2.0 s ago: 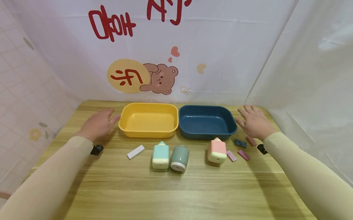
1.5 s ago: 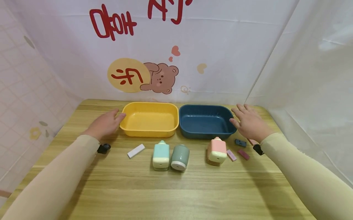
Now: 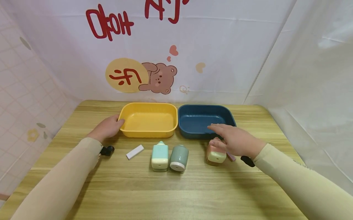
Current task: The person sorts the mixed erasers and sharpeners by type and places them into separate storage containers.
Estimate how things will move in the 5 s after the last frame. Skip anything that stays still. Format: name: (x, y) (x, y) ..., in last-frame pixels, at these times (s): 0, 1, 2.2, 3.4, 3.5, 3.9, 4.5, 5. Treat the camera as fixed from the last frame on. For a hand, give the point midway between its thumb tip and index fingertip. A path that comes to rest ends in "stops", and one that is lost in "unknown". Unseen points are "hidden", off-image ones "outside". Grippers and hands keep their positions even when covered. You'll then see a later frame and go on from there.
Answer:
pink and cream pencil sharpener: (217, 151) (215, 151) (215, 151) (199, 129) (195, 125) (177, 113) (165, 110) (164, 114)
right hand: (210, 136) (212, 151) (212, 153) (197, 131) (194, 126) (174, 112) (161, 109) (161, 116)

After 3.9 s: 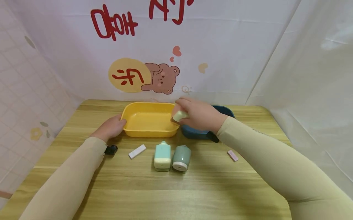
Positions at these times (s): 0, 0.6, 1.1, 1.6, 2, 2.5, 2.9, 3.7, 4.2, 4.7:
pink and cream pencil sharpener: (180, 113) (167, 110) (166, 115) (167, 118) (167, 118) (167, 120) (167, 120) (167, 120) hidden hidden
right hand: (177, 112) (164, 109) (163, 116) (163, 118) stops

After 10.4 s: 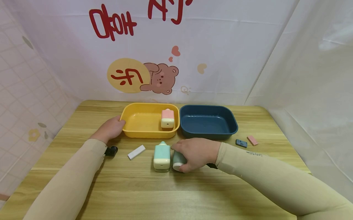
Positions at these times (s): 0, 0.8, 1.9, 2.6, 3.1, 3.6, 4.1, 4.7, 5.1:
gray-green round pencil sharpener: (180, 159) (180, 159) (180, 155) (180, 146) (178, 132) (171, 122) (163, 116) (155, 114) (153, 114)
right hand: (174, 160) (174, 161) (176, 156) (177, 146) (175, 133) (168, 123) (159, 116) (151, 114) (149, 113)

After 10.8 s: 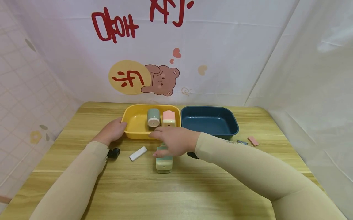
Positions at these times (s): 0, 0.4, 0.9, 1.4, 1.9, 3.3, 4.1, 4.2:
mint and cream pencil sharpener: (164, 159) (164, 159) (163, 159) (163, 159) (163, 159) (163, 159) (162, 153) (162, 152)
right hand: (150, 146) (153, 157) (157, 163) (158, 164) (158, 164) (158, 164) (157, 158) (156, 157)

